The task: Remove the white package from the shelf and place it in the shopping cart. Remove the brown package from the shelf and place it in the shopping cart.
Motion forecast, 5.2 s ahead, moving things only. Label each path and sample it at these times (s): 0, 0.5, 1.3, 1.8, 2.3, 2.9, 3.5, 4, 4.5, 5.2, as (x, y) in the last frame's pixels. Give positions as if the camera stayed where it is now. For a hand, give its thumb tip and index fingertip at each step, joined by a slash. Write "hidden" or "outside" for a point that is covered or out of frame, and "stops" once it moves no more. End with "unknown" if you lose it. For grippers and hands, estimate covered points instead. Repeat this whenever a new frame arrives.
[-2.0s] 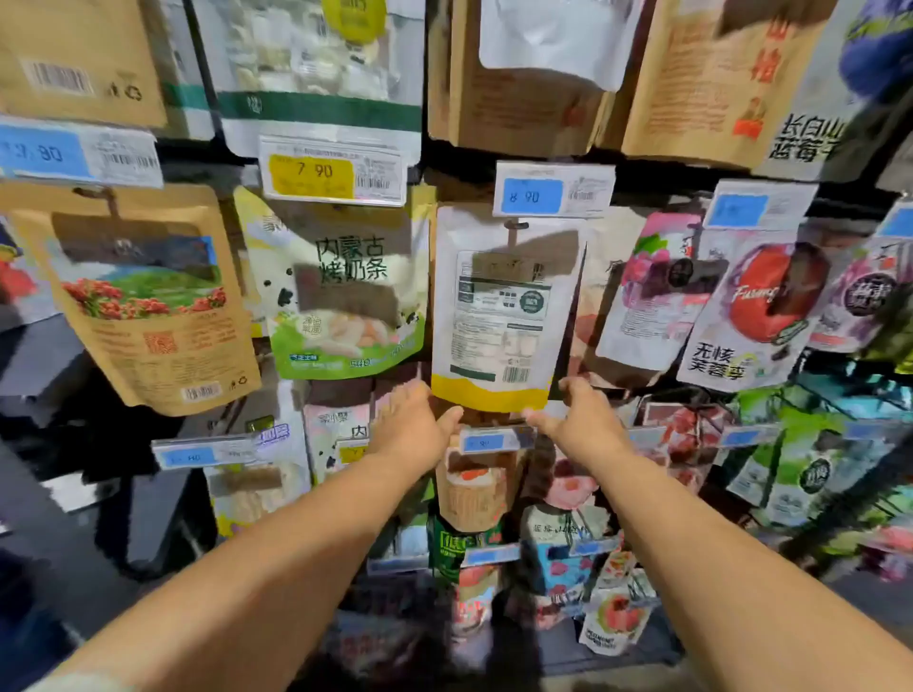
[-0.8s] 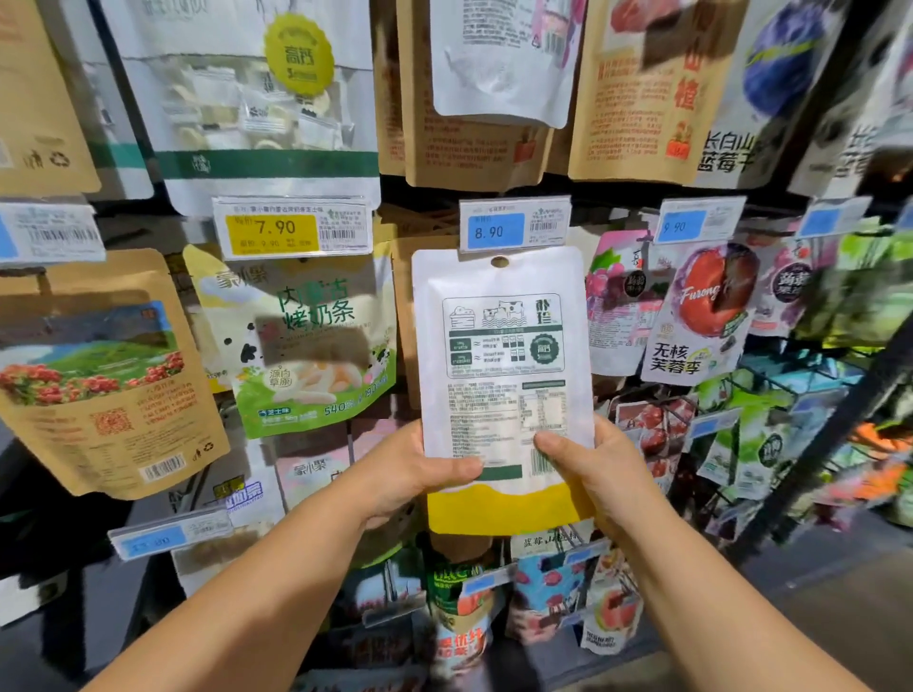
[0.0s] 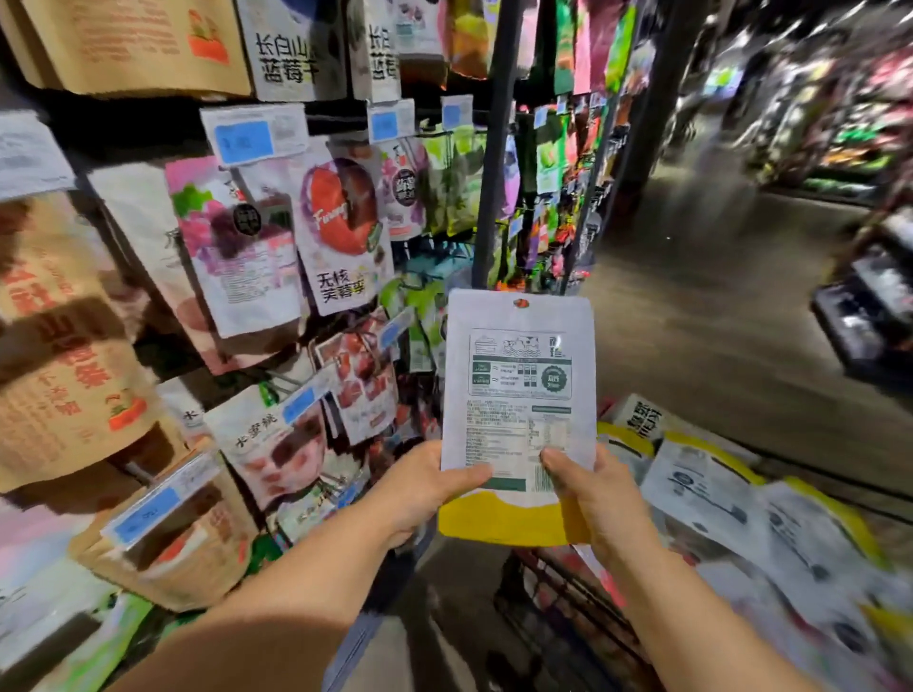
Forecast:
white pouch with yellow bottom: (518, 418) (450, 351) (365, 311) (436, 298) (633, 383) (890, 546) (835, 508) (835, 508) hidden hidden
pink and white grape jelly pouch: (235, 245) (235, 245) (235, 240) (309, 249) (510, 354) (723, 495) (715, 507) (718, 489) hidden hidden
left hand: (499, 467)/(496, 448) (357, 320)/(381, 340) (220, 252)/(229, 275) (278, 237)/(275, 273) (500, 338)/(484, 348) (696, 475)/(668, 470) (658, 484)/(649, 466) (535, 445)/(522, 443) (106, 557)/(85, 579) unknown
right hand: (532, 449)/(542, 434) (468, 380)/(473, 369) (388, 335)/(391, 325) (457, 333)/(457, 320) (625, 423)/(630, 416) (861, 592)/(888, 592) (700, 506)/(725, 489) (572, 429)/(579, 412) (144, 474)/(167, 464) unknown

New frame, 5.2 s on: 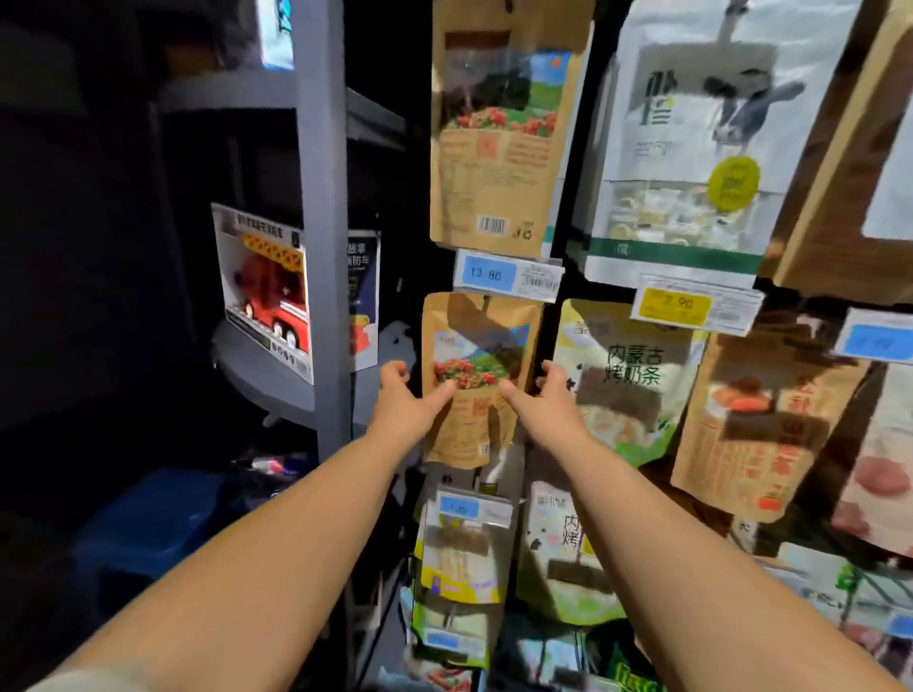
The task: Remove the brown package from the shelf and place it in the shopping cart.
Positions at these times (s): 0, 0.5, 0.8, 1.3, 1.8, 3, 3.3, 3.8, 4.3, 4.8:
brown kraft hawthorn pouch: (475, 380) (478, 389) (482, 407) (477, 443) (532, 360) (619, 278) (610, 275) (598, 267) (664, 268) outside
brown kraft hawthorn pouch with red stripe: (505, 128) (505, 128) (505, 128) (505, 128) (505, 128) (502, 133) (506, 123) (490, 101) (521, 126) (802, 309)
left hand: (450, 380)/(404, 363) (452, 356)/(455, 358) (448, 367)/(452, 364) (440, 377)/(449, 373) (469, 268)/(454, 281) (506, 133)/(484, 153) (520, 140)/(518, 146) (486, 112)/(490, 117) (517, 133)/(524, 134) (792, 317)/(803, 320)
right hand: (501, 378)/(540, 359) (498, 372)/(523, 373) (499, 389)/(492, 382) (497, 419)/(493, 406) (552, 325)/(551, 315) (639, 228)/(632, 236) (635, 225)/(628, 226) (627, 214)/(618, 218) (702, 214)/(694, 216) outside

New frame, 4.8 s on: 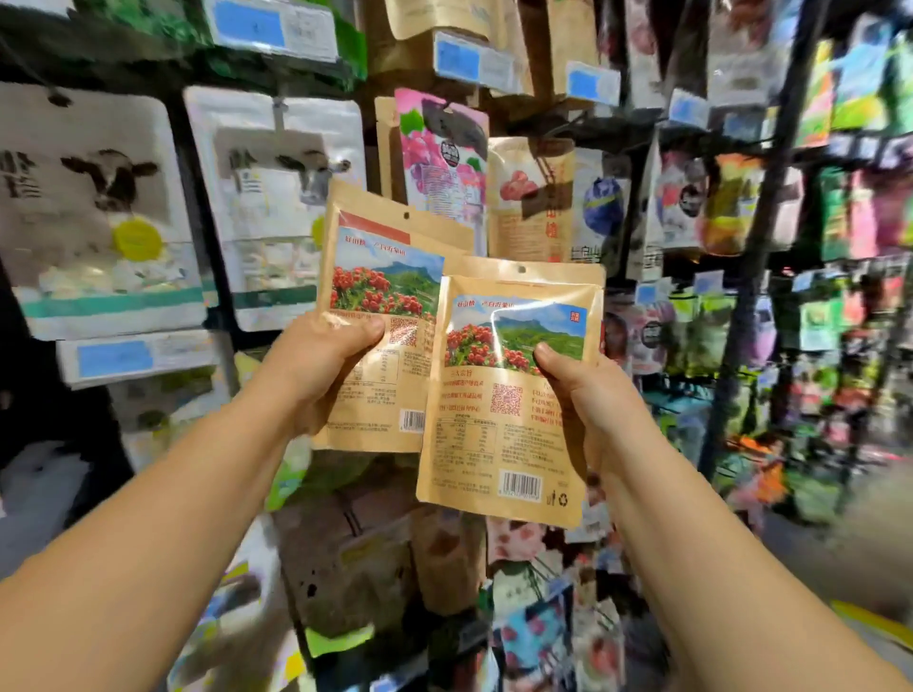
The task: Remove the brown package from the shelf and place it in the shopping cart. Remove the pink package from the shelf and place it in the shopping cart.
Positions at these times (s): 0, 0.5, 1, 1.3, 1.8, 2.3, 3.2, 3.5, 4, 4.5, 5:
brown kraft hawthorn pouch: (512, 391) outside outside outside outside outside stops
brown kraft hawthorn pouch with red stripe: (385, 321) (772, 470) outside outside outside outside hidden hidden hidden hidden hidden
pink and white grape jelly pouch: (445, 164) (445, 164) (445, 164) (445, 164) (445, 164) (445, 164) (445, 164) (445, 164) (454, 181) (479, 166) (536, 245)
left hand: (383, 328)/(389, 328) (777, 478)/(782, 481) outside outside outside outside (606, 348)/(602, 355) (499, 268)/(478, 269) (446, 200)/(405, 204) (510, 182)/(489, 173) (540, 243)/(529, 242)
right hand: (533, 354)/(531, 351) outside outside outside outside outside (646, 324)/(638, 346) (558, 264)/(549, 274) (489, 223)/(499, 222) (506, 192)/(493, 190) (558, 268)/(550, 257)

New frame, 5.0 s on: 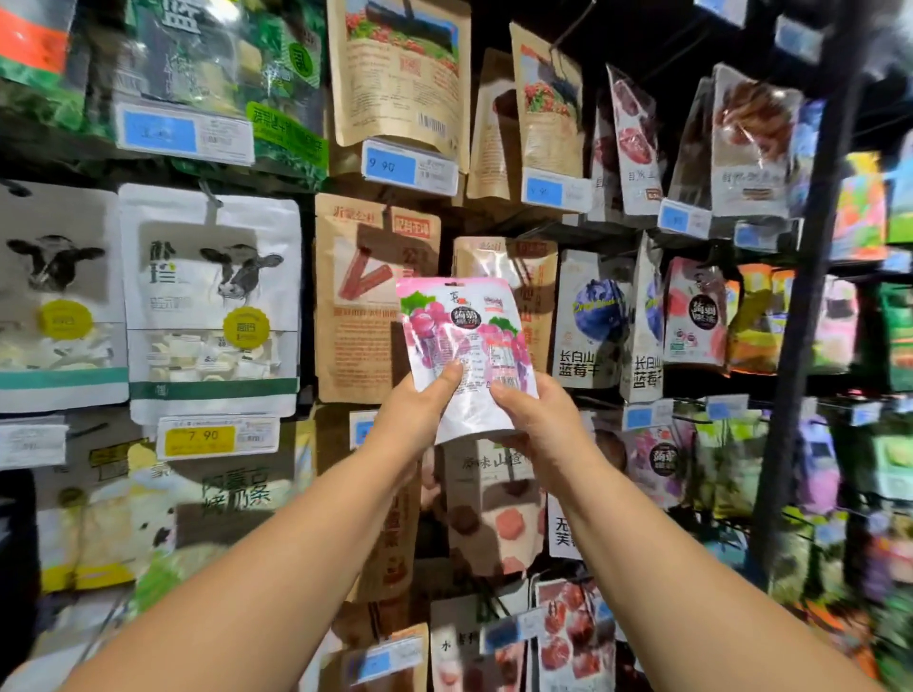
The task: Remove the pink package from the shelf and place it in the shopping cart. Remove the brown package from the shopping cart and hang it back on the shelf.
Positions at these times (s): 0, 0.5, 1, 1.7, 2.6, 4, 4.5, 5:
pink and white grape jelly pouch: (468, 357) (638, 598) outside hidden hidden outside stops
left hand: (461, 357)/(460, 352) (624, 608)/(607, 573) outside outside outside outside unknown
right hand: (483, 389)/(487, 371) (648, 630)/(651, 604) outside unknown

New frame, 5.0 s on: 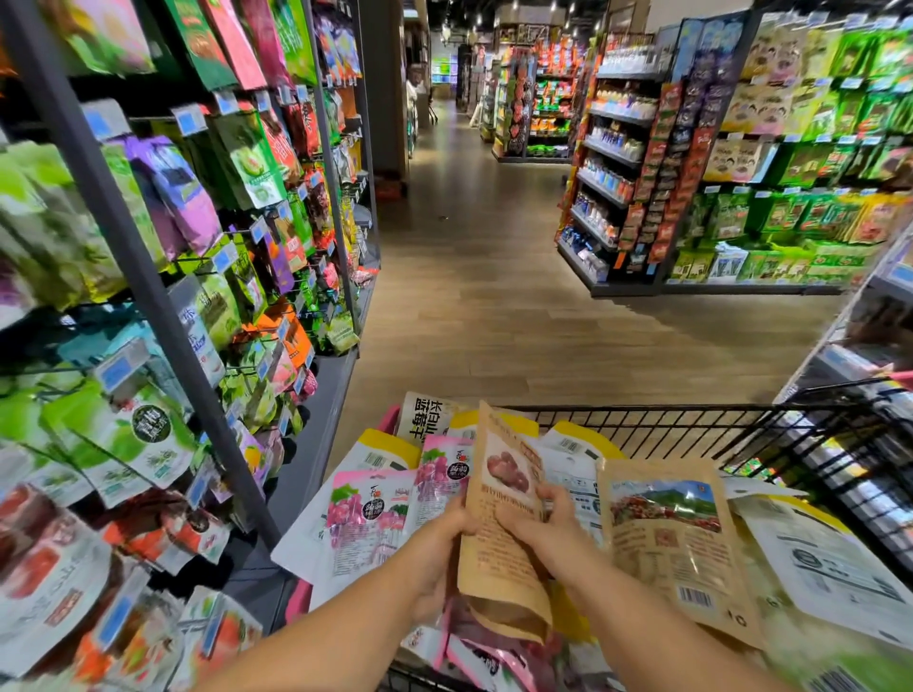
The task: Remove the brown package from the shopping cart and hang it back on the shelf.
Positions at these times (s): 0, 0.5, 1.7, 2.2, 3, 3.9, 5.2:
brown kraft hawthorn pouch: (675, 546) (675, 546) (564, 512) (543, 513) (351, 448) outside hidden
brown kraft hawthorn pouch with red stripe: (504, 517) (523, 519) (491, 524) (461, 528) (262, 501) outside hidden
left hand: (489, 537)/(505, 500) (498, 514)/(517, 535) (478, 514)/(495, 538) (447, 515)/(467, 535) (239, 512)/(276, 521) outside unknown
right hand: (492, 510)/(528, 491) (547, 489)/(578, 475) (566, 530)/(589, 522) (546, 514)/(586, 513) (399, 423)/(384, 431) (8, 260)/outside outside

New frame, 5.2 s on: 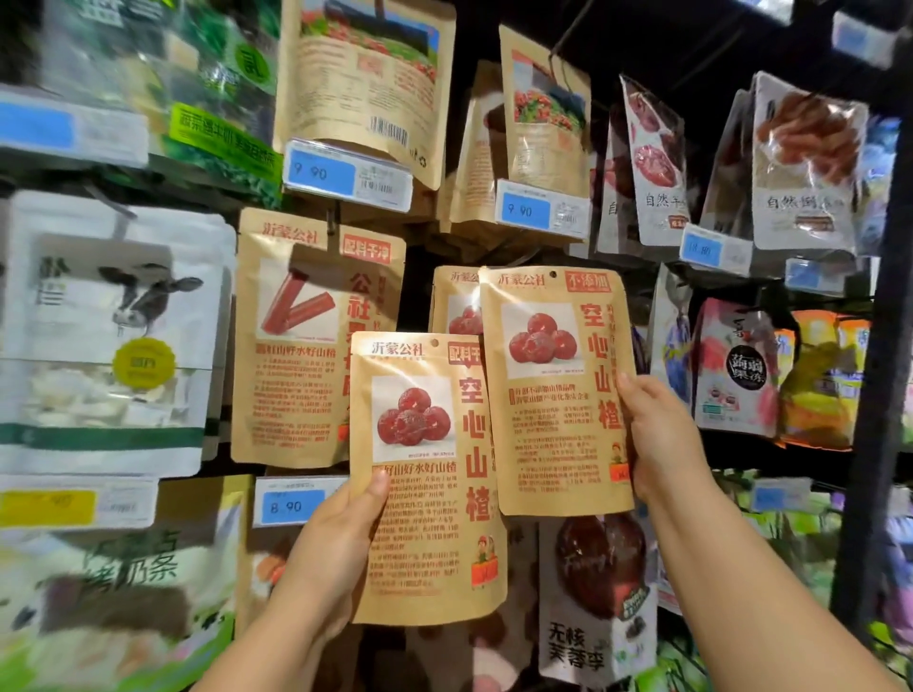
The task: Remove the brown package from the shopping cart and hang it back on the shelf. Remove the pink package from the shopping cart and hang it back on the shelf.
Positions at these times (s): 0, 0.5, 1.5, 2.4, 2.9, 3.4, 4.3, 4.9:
brown kraft hawthorn pouch: (559, 390) (550, 361) (436, 322) (436, 322) (436, 322) (436, 322) hidden hidden
brown kraft hawthorn pouch with red stripe: (427, 478) (408, 473) (456, 413) (531, 362) (519, 363) (503, 360) (500, 360) hidden
left hand: (393, 464)/(419, 470) (366, 466)/(394, 465) (409, 402)/(436, 408) (490, 353)/(512, 362) (482, 353)/(493, 361) (479, 366)/(456, 348) outside outside
right hand: (619, 372)/(606, 388) (608, 344)/(595, 360) (567, 341)/(572, 347) (573, 348)/(591, 315) (556, 348)/(570, 316) (538, 355)/(555, 321) outside unknown

